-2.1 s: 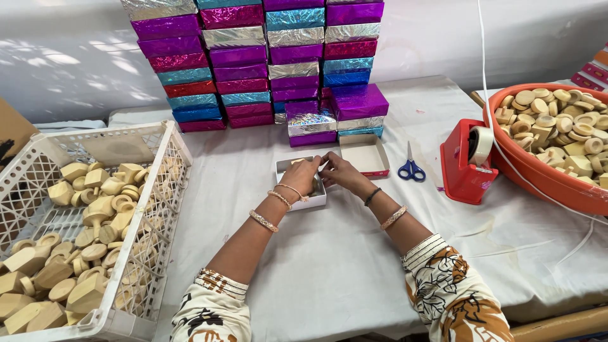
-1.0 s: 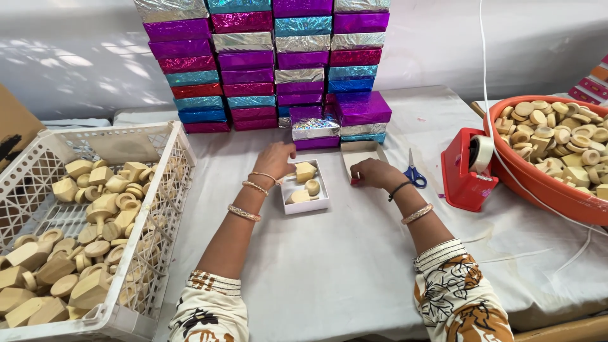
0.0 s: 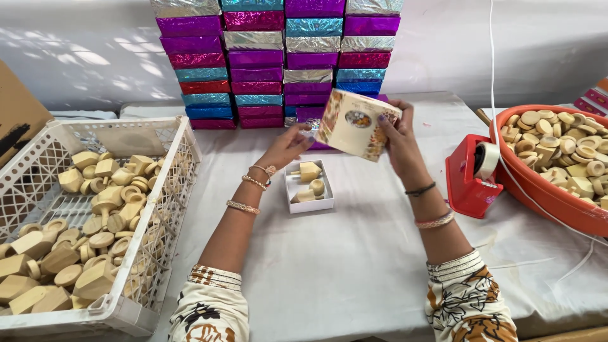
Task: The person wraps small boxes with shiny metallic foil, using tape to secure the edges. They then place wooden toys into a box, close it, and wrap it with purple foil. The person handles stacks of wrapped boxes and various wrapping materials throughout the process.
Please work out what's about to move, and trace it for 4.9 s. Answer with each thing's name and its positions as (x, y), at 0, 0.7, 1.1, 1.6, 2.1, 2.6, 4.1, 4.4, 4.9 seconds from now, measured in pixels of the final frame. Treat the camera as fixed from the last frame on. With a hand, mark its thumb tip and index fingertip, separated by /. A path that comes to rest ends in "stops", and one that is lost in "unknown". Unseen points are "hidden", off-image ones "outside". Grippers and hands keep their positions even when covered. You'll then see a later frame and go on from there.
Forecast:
floral box lid with pink sides: (357, 124) (312, 171) (310, 175) (310, 175) (314, 175) (310, 175) (288, 180) stops
small white box base: (309, 188) (309, 188) (310, 201) (308, 201) (310, 198) hidden hidden hidden hidden
left hand: (312, 142)/(308, 128) (290, 155)/(286, 160) (292, 152)/(288, 157) (296, 157)/(294, 156) (301, 161)/(298, 153) (303, 164)/(300, 147) outside outside outside
right hand: (379, 116)/(387, 105) (329, 168)/(335, 173) (320, 180)/(332, 181) (323, 178)/(326, 154) (329, 201)/(322, 170) (326, 195)/(318, 180) (298, 189)/(301, 163) (303, 187)/(304, 159) (310, 183)/(312, 156)

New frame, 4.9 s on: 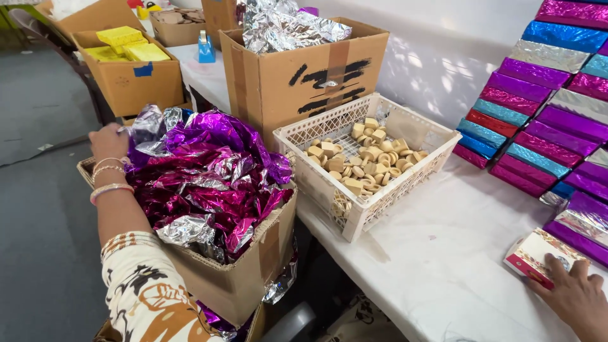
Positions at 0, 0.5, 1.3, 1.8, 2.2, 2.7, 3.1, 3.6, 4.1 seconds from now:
blue foil sheet: (184, 116) (184, 116) (187, 113) (149, 94) (139, 67) (394, 99) (566, 232) (571, 221) (568, 236)
purple and silver foil sheet: (147, 131) (140, 144) (98, 148) (98, 148) (98, 148) hidden hidden hidden hidden
left hand: (125, 130)/(120, 127) (127, 123)/(138, 132) (187, 121)/(187, 114) (143, 93)/(139, 84) (146, 67)/(118, 47) (395, 91)/(404, 53) (565, 221)/(586, 207) (532, 193)/(540, 184) (543, 220)/(552, 209)
right hand: (527, 281)/(552, 258) (525, 278)/(548, 256) (529, 283)/(551, 259) (532, 283)/(550, 262) (530, 277)/(550, 259) (494, 237)/(494, 214) (558, 218)/(602, 199) outside outside

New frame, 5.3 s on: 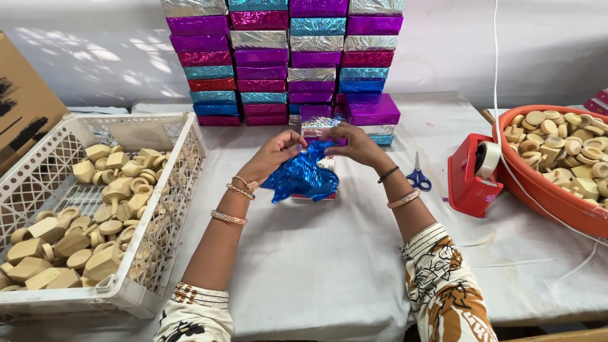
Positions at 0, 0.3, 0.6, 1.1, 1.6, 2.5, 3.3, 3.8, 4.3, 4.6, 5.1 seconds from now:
blue foil sheet: (304, 174) (304, 181) (310, 177) (304, 172) (305, 171) (301, 142) (309, 136) (312, 136) (263, 149) (195, 204) outside
left hand: (302, 149)/(305, 146) (305, 161)/(305, 148) (294, 170)/(296, 155) (282, 153)/(276, 140) (296, 157)/(290, 138) (288, 139)/(285, 132) (308, 156)/(294, 136) (303, 162)/(296, 134) (293, 132)/(288, 114) (262, 173)/(263, 162) (235, 338)/(236, 321)
right hand: (325, 154)/(327, 137) (312, 175)/(305, 154) (322, 158)/(321, 150) (333, 153)/(328, 142) (320, 141)/(322, 145) (337, 127)/(334, 127) (349, 125)/(346, 124) (348, 125)/(347, 126) (296, 137)/(294, 127) (275, 163)/(257, 142) (274, 276)/(251, 275)

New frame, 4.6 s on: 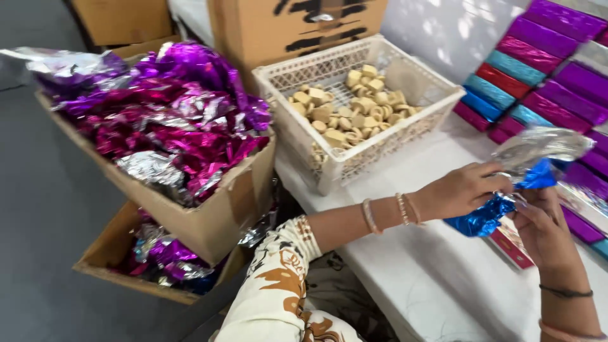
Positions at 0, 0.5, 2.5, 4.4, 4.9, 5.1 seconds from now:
blue foil sheet: (508, 181) (355, 270) (207, 283) stops
left hand: (492, 197)/(507, 190) (350, 276)/(365, 269) (183, 227)/(180, 226) (228, 148)/(232, 125) (227, 167)/(230, 168) (235, 161)/(239, 160)
right hand: (517, 202)/(522, 170) (405, 273)/(388, 252) unknown

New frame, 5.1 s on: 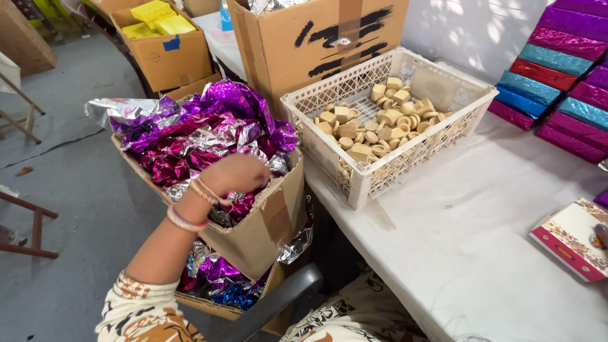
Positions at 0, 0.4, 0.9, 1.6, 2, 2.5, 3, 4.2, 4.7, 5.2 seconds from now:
purple foil sheet: (255, 110) (266, 119) (241, 136) (260, 117) (256, 110) (269, 136) (278, 111) (262, 158) (288, 184) (376, 153)
crumpled purple foil sheet: hidden hidden hidden hidden hidden hidden hidden hidden (215, 138) (248, 139)
left hand: (257, 181)/(261, 181) (260, 119)/(270, 110) (239, 164)/(242, 160) (229, 112)/(243, 94) (234, 79)/(234, 76) (237, 141)/(243, 134) (241, 127)/(243, 117) (228, 132)/(236, 131) (212, 129)/(219, 123) (221, 128)/(229, 123)

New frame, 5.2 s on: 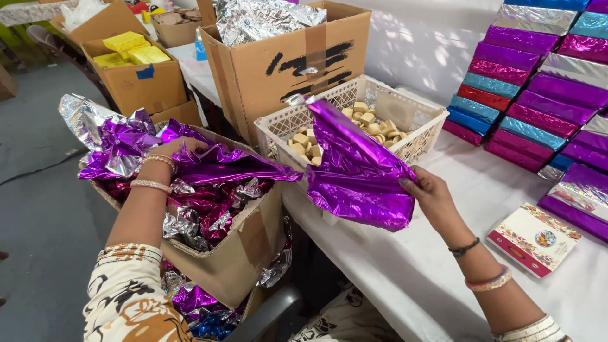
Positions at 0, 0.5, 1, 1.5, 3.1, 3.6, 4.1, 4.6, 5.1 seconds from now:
purple foil sheet: (356, 173) (363, 165) (372, 161) (436, 159) (522, 165) (518, 164) (515, 162) (533, 170) outside
purple and silver foil sheet: (109, 141) (99, 144) (106, 146) (106, 146) (143, 133) (129, 195) (142, 169) hidden hidden
crumpled purple foil sheet: (233, 165) (243, 153) (256, 164) (222, 168) (229, 148) (229, 148) (229, 148) hidden hidden
left hand: (201, 156)/(210, 151) (208, 125)/(214, 127) (232, 171)/(237, 154) (195, 176)/(204, 159) (168, 146)/(154, 126) (157, 180)/(152, 181) (140, 149)/(132, 150) (388, 99)/(389, 87) (550, 194)/(565, 186)
right hand: (402, 181)/(395, 176) (408, 177)/(403, 180) (414, 178)/(408, 179) (476, 172)/(476, 167) (570, 183)/(558, 187) unknown

